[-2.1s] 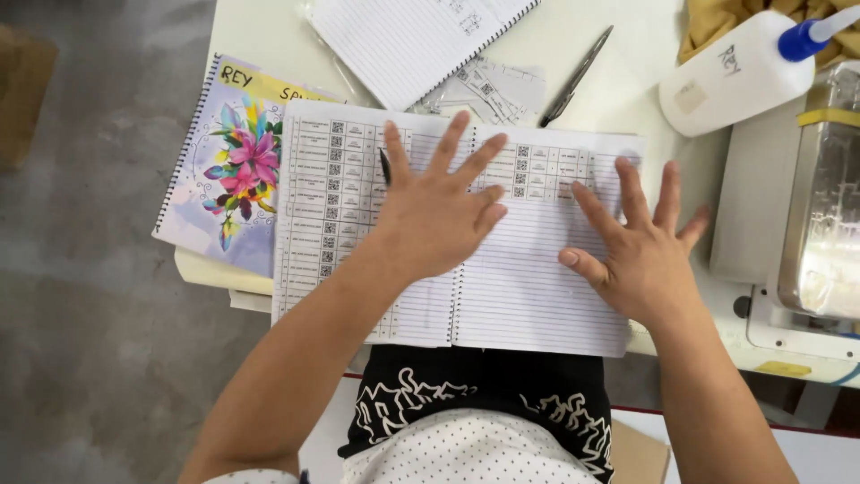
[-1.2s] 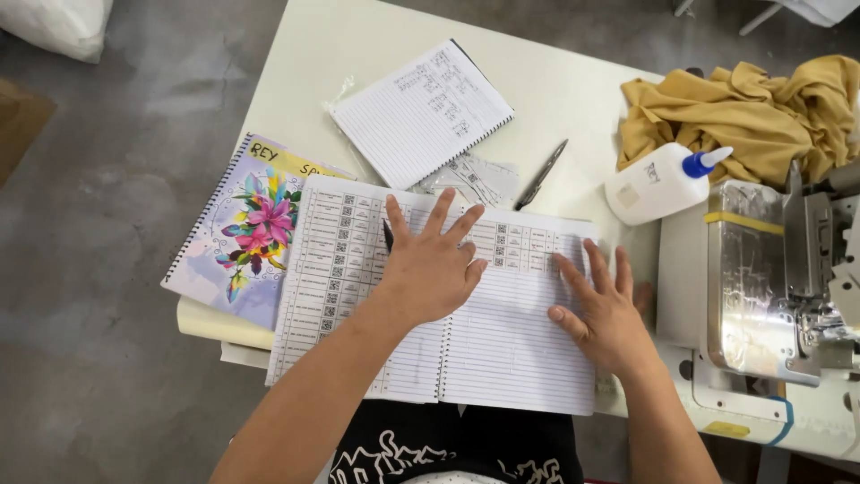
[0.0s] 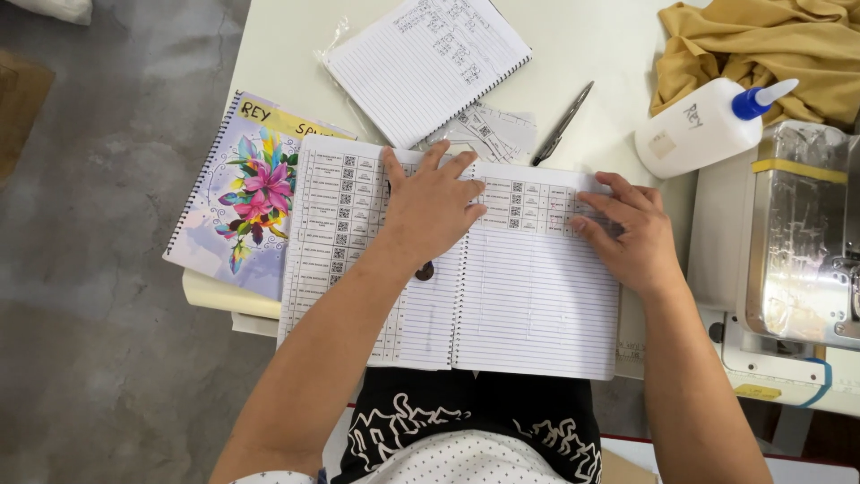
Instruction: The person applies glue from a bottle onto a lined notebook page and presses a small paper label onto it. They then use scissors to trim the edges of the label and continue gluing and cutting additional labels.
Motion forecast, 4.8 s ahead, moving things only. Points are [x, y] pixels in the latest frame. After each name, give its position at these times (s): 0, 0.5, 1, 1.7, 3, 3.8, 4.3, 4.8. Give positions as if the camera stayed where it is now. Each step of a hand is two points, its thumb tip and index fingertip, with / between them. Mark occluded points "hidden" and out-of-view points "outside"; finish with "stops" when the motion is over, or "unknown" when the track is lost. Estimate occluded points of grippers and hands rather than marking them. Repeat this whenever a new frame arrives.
two-row QR code paper label: hidden hidden hidden hidden hidden [594, 133] [470, 276] [384, 377]
left hand: [482, 206]/[481, 188] [521, 205]/[510, 137] [503, 206]/[489, 126] [489, 136]/[485, 121] [521, 142]/[521, 143] [591, 126]/[608, 128] [473, 289]/[467, 271] [394, 387]/[385, 394]
right hand: [572, 220]/[582, 192] [540, 207]/[576, 166] [534, 213]/[579, 169] [601, 230]/[627, 200] [609, 256]/[627, 231] [618, 272]/[637, 243] [833, 409]/[833, 403] [567, 336]/[577, 324]

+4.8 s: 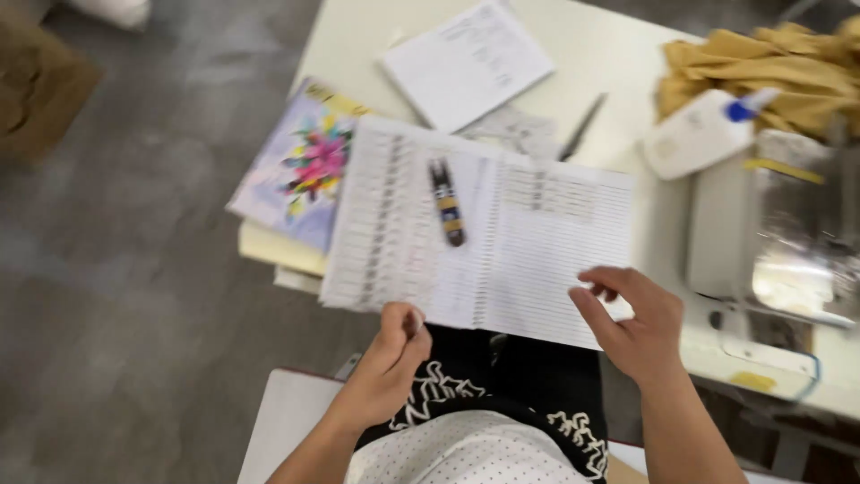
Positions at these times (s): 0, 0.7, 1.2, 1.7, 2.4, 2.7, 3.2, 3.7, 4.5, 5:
black thread snips: [447, 206] [442, 214] [589, 307] [683, 348] [684, 360] [686, 362] [691, 363] [695, 363] [786, 335] [806, 371]
two-row QR code paper label: [415, 320] [389, 308] [517, 318] [618, 330] [637, 337] [645, 337] [650, 338] [657, 339] [638, 359] [652, 335]
left hand: [424, 329]/[416, 335] [413, 303]/[415, 297] [538, 325]/[540, 331] [632, 335]/[635, 346] [648, 337]/[652, 347] [654, 339]/[658, 350] [658, 339]/[664, 351] [667, 342]/[672, 355] [676, 334]/[687, 339] [663, 339]/[667, 337]
right hand: [579, 285]/[587, 277] [443, 227]/[465, 219] [555, 320]/[558, 291] [677, 347]/[641, 321] [670, 354]/[645, 341] [672, 355]/[650, 341] [676, 356]/[656, 342] [682, 354]/[664, 343] [767, 336]/[783, 332] [725, 367]/[743, 357]

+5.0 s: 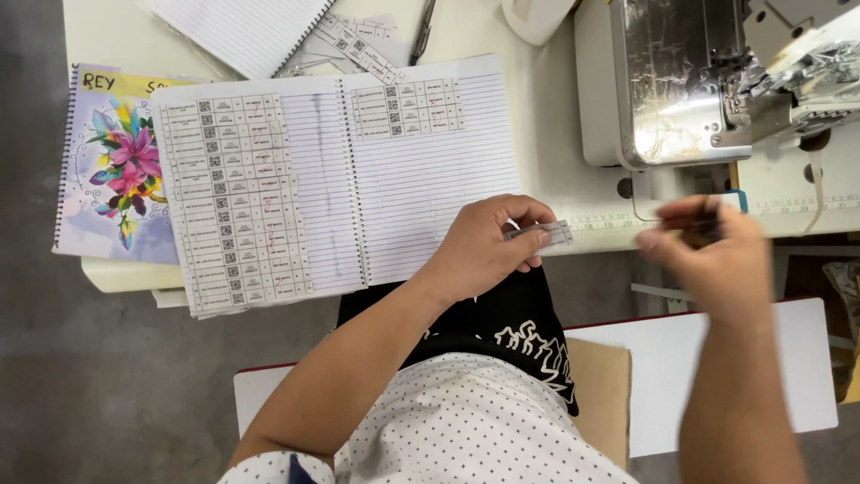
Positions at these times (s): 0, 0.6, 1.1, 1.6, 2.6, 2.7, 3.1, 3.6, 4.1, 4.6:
black thread snips: [701, 225] [619, 236] [593, 266] [557, 284] [553, 289] [552, 289] [551, 290] [551, 289] [559, 278] [560, 277]
two-row QR code paper label: [537, 235] [513, 225] [508, 219] [502, 226] [504, 230] [499, 225] [502, 227] [502, 227] [516, 236] [520, 239]
left hand: [547, 236]/[554, 232] [477, 275]/[469, 255] [516, 238]/[519, 260] [507, 245]/[501, 275] [504, 242]/[492, 278] [505, 241]/[493, 277] [504, 243]/[492, 280] [510, 243]/[498, 280] [521, 254]/[507, 288] [526, 256]/[511, 289]
right hand: [637, 239]/[656, 221] [566, 233]/[568, 227] [542, 257]/[545, 253] [567, 266]/[526, 258] [557, 266]/[526, 261] [556, 266]/[525, 262] [556, 264]/[527, 262] [557, 264]/[530, 266] [566, 261]/[539, 259] [569, 263]/[545, 263]

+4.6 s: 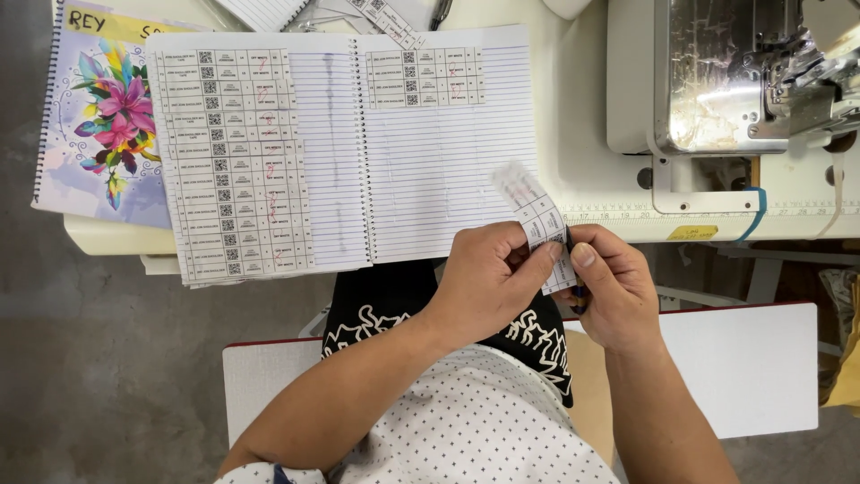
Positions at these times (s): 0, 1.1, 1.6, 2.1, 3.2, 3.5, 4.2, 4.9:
black thread snips: [574, 266] [577, 269] [574, 265] [574, 266] [585, 249] [587, 262] [602, 248] [610, 247]
two-row QR code paper label: [542, 223] [543, 220] [543, 221] [547, 223] [563, 232] [571, 233] [594, 246] [605, 249]
left hand: [547, 241]/[528, 275] [546, 241]/[534, 274] [548, 241]/[536, 275] [549, 242]/[533, 263] [561, 241]/[543, 274] [572, 226]/[546, 245] [591, 231]/[560, 266] [603, 232]/[569, 269]
right hand: [585, 252]/[559, 251] [591, 259]/[562, 253] [587, 254]/[561, 251] [588, 253]/[565, 255] [597, 245]/[574, 245] [599, 249]/[576, 251] [613, 241]/[585, 235] [626, 234]/[604, 235]

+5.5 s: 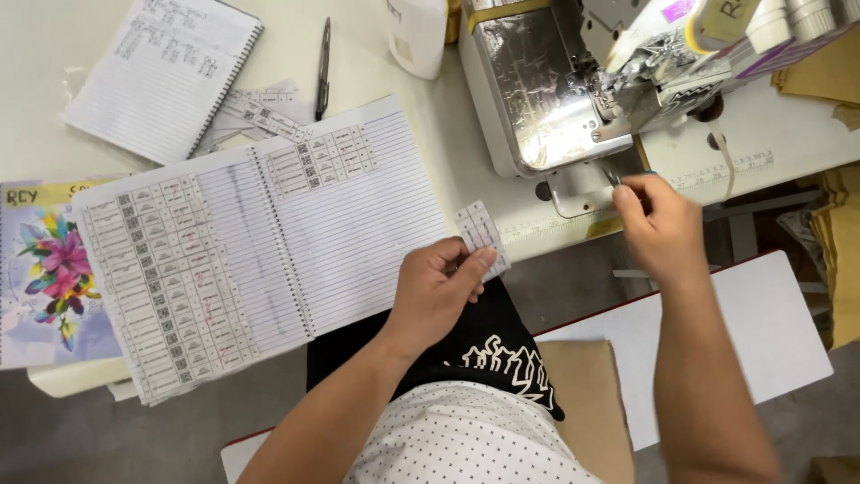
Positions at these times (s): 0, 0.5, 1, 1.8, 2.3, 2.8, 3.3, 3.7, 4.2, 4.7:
black thread snips: [622, 188] [620, 175] [632, 167] [440, 274] [414, 191] [404, 170] [411, 174] stops
two-row QR code paper label: [482, 241] [467, 247] [432, 252] [388, 303] [322, 221] [335, 186] stops
left hand: [491, 253]/[480, 283] [473, 243]/[454, 274] [443, 257]/[431, 281] [372, 314]/[379, 319] [283, 229]/[290, 244] [302, 194]/[293, 206] [304, 192]/[292, 204] [295, 196]/[290, 210] stops
right hand: [619, 191]/[616, 192] [577, 195]/[615, 161] [626, 188]/[632, 171] [415, 315]/[410, 267] [385, 207]/[388, 210] [382, 178]/[398, 179] [390, 177]/[404, 178] stops

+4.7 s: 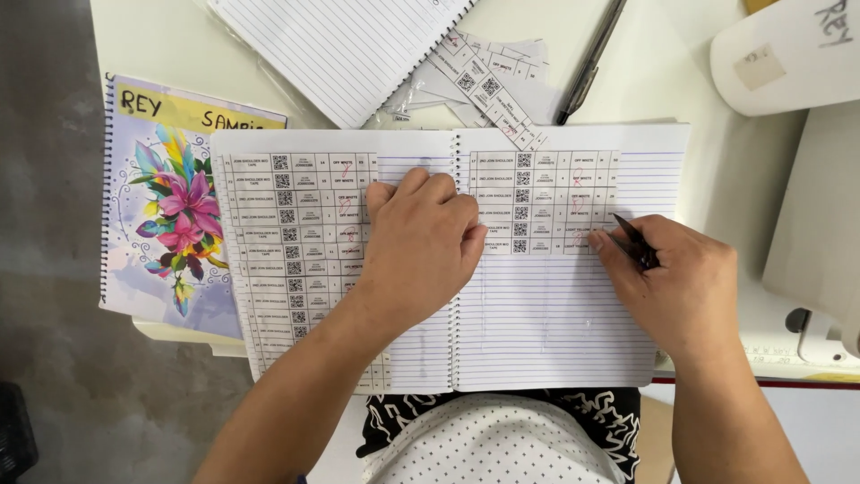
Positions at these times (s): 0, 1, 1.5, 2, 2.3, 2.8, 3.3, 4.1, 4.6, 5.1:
black thread snips: [636, 243] [631, 212] [628, 197] [688, 192] [613, 198] [672, 197] [722, 235] [719, 305] [713, 315] [720, 316]
narrow printed paper label: hidden hidden hidden hidden hidden hidden hidden [531, 64] [583, 119] [641, 266]
left hand: [477, 223]/[462, 235] [517, 235]/[478, 173] [528, 217]/[492, 146] [494, 211]/[446, 132] [522, 236]/[478, 160] [485, 239]/[445, 165] [469, 112]/[485, 87] [481, 104]/[500, 104] [567, 124]/[557, 133] [707, 220]/[689, 226]
right hand: [600, 236]/[624, 249] [562, 232]/[631, 177] [564, 220]/[632, 161] [597, 221]/[685, 158] [544, 246]/[619, 164] [594, 248]/[677, 163] [658, 260]/[742, 197] [662, 326]/[738, 266] [655, 338]/[731, 278] [664, 335]/[736, 275]

